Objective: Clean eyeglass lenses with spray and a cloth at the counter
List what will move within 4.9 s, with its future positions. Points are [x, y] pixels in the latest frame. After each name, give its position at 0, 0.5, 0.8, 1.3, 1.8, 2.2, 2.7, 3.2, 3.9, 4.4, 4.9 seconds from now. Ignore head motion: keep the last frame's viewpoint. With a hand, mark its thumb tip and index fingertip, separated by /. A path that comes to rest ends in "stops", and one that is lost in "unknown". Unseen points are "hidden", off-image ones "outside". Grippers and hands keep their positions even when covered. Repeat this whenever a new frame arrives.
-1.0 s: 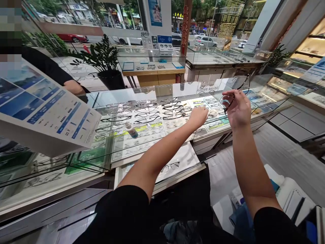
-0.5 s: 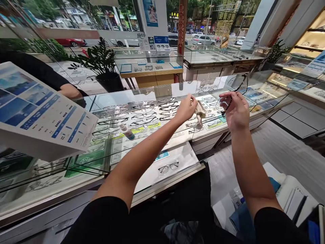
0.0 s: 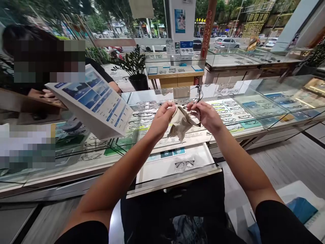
beige cleaning cloth: [180, 123] [161, 121] [168, 124] [175, 136] [174, 133] [174, 138] [173, 135] [172, 131] [174, 140] [173, 138] [169, 136]
round dark-rimmed eyeglasses: [197, 108] [182, 118] [187, 113] [181, 122] [181, 120] [179, 122] [181, 117] [177, 119] [175, 121] [174, 123] [172, 123]
left hand: [179, 105]/[175, 109] [150, 104]/[149, 110] [153, 115]/[152, 117] [178, 130]/[174, 132] [176, 125]/[174, 128] [177, 128]/[176, 130] [173, 123]/[166, 128] [170, 124]/[166, 128] [173, 126]/[172, 126] [173, 129]/[178, 124] [171, 125]/[174, 126]
right hand: [197, 104]/[193, 110] [180, 118]/[178, 122] [184, 113]/[182, 116] [179, 124]/[179, 129] [179, 120]/[179, 126] [176, 122]/[177, 127] [179, 116]/[179, 120] [177, 115]/[176, 119] [171, 119]/[170, 123] [170, 120]/[171, 125] [169, 121]/[167, 125]

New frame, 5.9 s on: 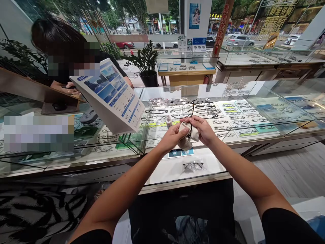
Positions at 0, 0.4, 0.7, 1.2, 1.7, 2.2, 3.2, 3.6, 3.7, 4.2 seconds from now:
beige cleaning cloth: [186, 137] [184, 135] [186, 139] [184, 135] [186, 136] [182, 135] [180, 130] stops
left hand: [190, 128]/[191, 127] [187, 124]/[187, 126] [187, 125]/[189, 129] [187, 124]/[187, 127] [191, 131]/[191, 126] [186, 123]/[189, 129] [176, 116]/[181, 123] [179, 118]/[182, 125] [180, 118]/[181, 125] [188, 126]/[184, 122]
right hand: [189, 119]/[186, 123] [187, 122]/[184, 125] [188, 120]/[186, 123] [187, 122]/[188, 125] [189, 119]/[191, 122] [188, 122]/[189, 123] [188, 130]/[191, 132] [186, 131]/[189, 134] [186, 130]/[189, 133] [187, 127]/[189, 131]

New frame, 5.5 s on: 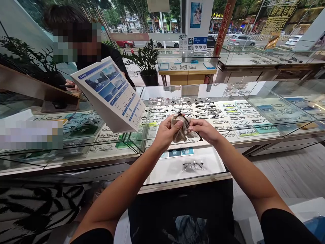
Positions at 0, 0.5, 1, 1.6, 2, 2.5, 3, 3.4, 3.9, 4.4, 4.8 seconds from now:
beige cleaning cloth: [180, 129] [180, 136] [181, 138] [172, 130] [174, 132] [166, 121] [168, 121] [168, 122] [167, 123] stops
round dark-rimmed eyeglasses: [188, 124] [186, 126] [204, 108] [199, 118] [195, 125] [193, 113] [191, 114] [189, 114] stops
left hand: [184, 122]/[184, 118] [180, 117]/[181, 123] [183, 120]/[185, 123] [192, 133]/[181, 115] [192, 135]/[182, 116] [185, 123]/[172, 105] [186, 123]/[172, 111] [185, 122]/[173, 111] [183, 123]/[172, 109] [183, 122]/[168, 107] [182, 120]/[167, 111]
right hand: [188, 129]/[190, 131] [186, 130]/[187, 134] [203, 109]/[205, 113] [200, 122]/[203, 127] [198, 127]/[201, 132] [204, 124]/[204, 105] [198, 121]/[204, 108] [196, 122]/[205, 106] [197, 121]/[204, 106] [196, 120]/[202, 107] [195, 120]/[202, 108]

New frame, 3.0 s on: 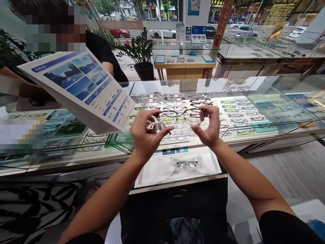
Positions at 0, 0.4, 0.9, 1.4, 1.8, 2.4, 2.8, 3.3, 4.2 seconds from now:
round dark-rimmed eyeglasses: [181, 116] [180, 115] [179, 114] [178, 114] [178, 114] [179, 113] [179, 113] [177, 114] [174, 116]
left hand: [175, 127]/[160, 112] [174, 126]/[161, 112] [172, 127]/[160, 109] [172, 125]/[155, 107] [171, 122]/[153, 112] [171, 123]/[157, 108] [173, 125]/[156, 108] [174, 124]/[154, 108] [172, 127]/[150, 109]
right hand: [189, 125]/[197, 108] [187, 124]/[198, 106] [188, 123]/[198, 106] [187, 122]/[195, 106] [186, 122]/[195, 108] [187, 123]/[197, 107] [186, 125]/[197, 107] [184, 127]/[197, 107] [199, 112]/[194, 110]

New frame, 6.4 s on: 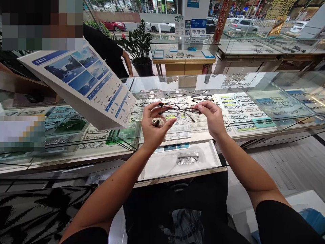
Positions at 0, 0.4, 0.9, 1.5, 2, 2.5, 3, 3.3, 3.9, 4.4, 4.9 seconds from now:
beige cleaning cloth: [157, 122] [165, 125] [165, 125] [168, 126] [169, 127] [174, 134] [175, 134] stops
round dark-rimmed eyeglasses: [180, 110] [186, 118] [187, 119] [189, 119] [207, 99] [221, 115] [210, 122] [208, 123] [206, 123] [204, 123] [202, 120]
left hand: [179, 120]/[162, 105] [186, 128]/[173, 110] [186, 128]/[174, 110] [188, 131]/[175, 112] [185, 126]/[176, 114] [189, 133]/[184, 126] [189, 133]/[185, 126] [190, 134]/[185, 127] [191, 134]/[186, 128] stops
right hand: [197, 104]/[196, 108] [190, 118]/[191, 121] [188, 120]/[190, 121] [188, 121]/[190, 123] [206, 99]/[207, 101] [219, 108]/[218, 108] [213, 114]/[212, 114] [211, 114]/[210, 114] [206, 112]/[208, 115] [206, 112]/[208, 115] [206, 115]/[208, 115]

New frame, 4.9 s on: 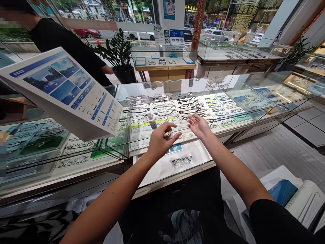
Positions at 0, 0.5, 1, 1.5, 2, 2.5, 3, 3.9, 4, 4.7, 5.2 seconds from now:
beige cleaning cloth: [168, 135] [168, 136] [168, 135] [169, 135] [166, 133] [160, 144] [158, 140] [153, 140] [151, 141] [158, 142] [160, 143]
black eyeglasses with tag: [188, 102] [188, 102] [188, 102] [188, 101] [190, 87] [165, 115] [164, 120] [172, 113] [175, 114] [166, 116] [182, 103]
left hand: [180, 133]/[176, 128] [181, 133]/[176, 129] [180, 133]/[176, 130] [181, 134]/[177, 131] [177, 130]/[174, 129] [170, 121]/[169, 123] [170, 124]/[164, 128] [162, 123]/[158, 126] [158, 124]/[155, 127] [168, 120]/[166, 123] [165, 117]/[163, 120]
right hand: [192, 115]/[194, 115] [199, 102]/[199, 102] [192, 97]/[191, 97] [192, 97]/[190, 98] [196, 78]/[194, 83] [179, 102]/[182, 118] [178, 110]/[184, 124] [182, 118]/[185, 120] [185, 119]/[188, 120] [176, 120]/[175, 120] [190, 104]/[190, 105]

